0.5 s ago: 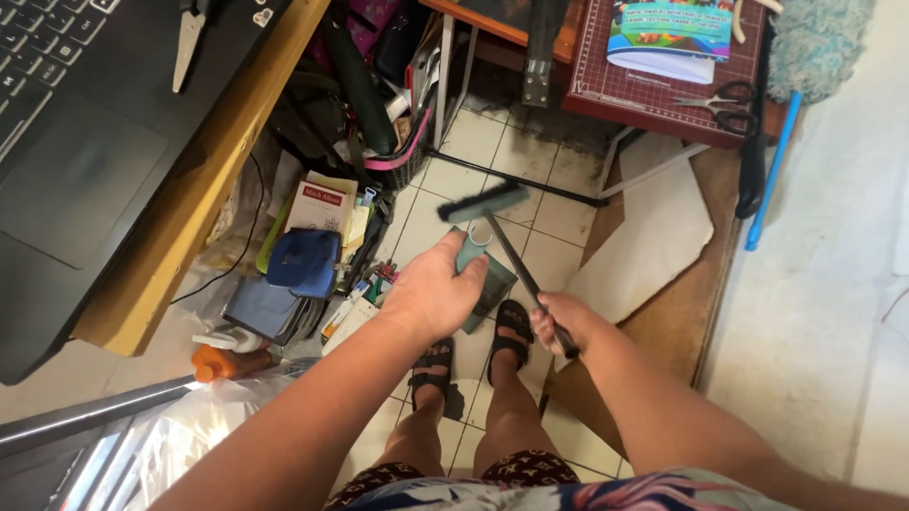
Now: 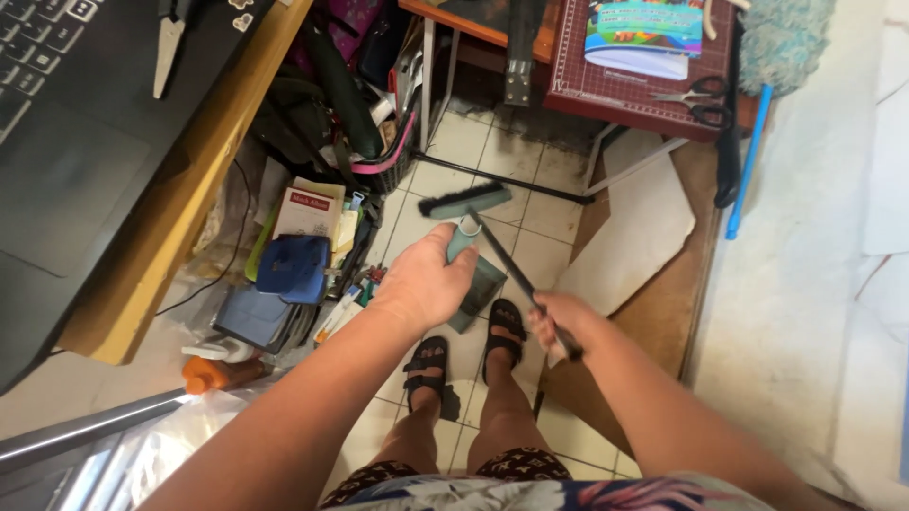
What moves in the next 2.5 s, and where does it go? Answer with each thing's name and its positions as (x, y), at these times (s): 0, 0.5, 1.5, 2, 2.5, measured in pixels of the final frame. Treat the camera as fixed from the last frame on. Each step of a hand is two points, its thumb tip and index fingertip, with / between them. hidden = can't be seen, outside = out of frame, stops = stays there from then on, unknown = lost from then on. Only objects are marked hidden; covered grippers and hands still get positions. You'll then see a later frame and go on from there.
grey-green broom with black handle: (500, 253) (534, 269) (547, 258) (556, 261) (529, 281)
left hand: (471, 250)/(455, 233) (472, 251)/(456, 235) (480, 249)/(459, 227) (490, 242)/(468, 217) (500, 231)/(478, 212)
right hand: (538, 297)/(539, 309) (562, 315)/(560, 331) (577, 295)/(572, 307) (591, 314)/(586, 322) (557, 327)/(545, 342)

